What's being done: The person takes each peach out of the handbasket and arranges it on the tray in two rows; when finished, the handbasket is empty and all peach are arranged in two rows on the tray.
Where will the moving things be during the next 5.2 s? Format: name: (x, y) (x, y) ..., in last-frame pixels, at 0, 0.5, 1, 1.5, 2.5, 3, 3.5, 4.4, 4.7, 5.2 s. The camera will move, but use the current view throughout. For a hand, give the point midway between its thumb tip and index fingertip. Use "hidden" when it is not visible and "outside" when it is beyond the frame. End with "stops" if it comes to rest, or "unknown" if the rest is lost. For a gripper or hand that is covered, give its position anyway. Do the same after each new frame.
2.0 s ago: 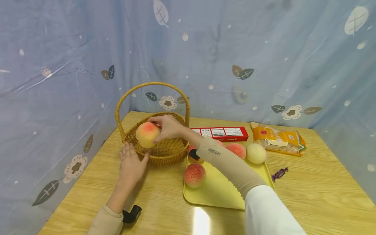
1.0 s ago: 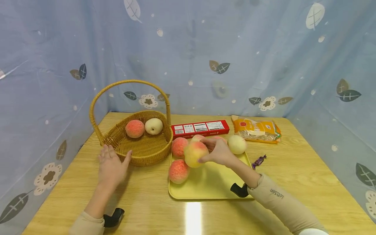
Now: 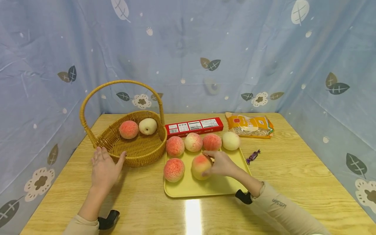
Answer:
cream peach with pink blush: (147, 126) (147, 126) (147, 126) (147, 126) (147, 126) (147, 126) (151, 131) (145, 137) (147, 140) (175, 137)
right hand: (203, 165) (201, 165) (197, 165) (199, 152) (157, 126) (141, 118) (145, 124) (144, 136) (147, 138) (176, 136)

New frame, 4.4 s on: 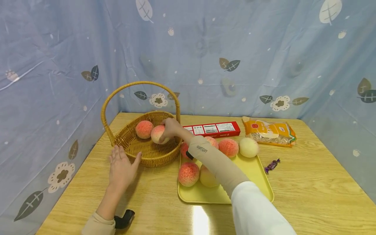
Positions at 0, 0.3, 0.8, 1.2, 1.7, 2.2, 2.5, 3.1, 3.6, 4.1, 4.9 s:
cream peach with pink blush: (160, 134) (162, 137) (191, 134) (215, 145) (234, 160) (234, 171) stops
right hand: (159, 134) (162, 135) (191, 134) (216, 144) (234, 159) (235, 172) (235, 172) (242, 153) (236, 139) (209, 144) (176, 126)

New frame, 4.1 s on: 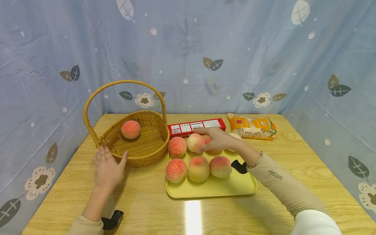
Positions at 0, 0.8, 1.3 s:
right hand: (195, 141) (162, 124) (147, 125)

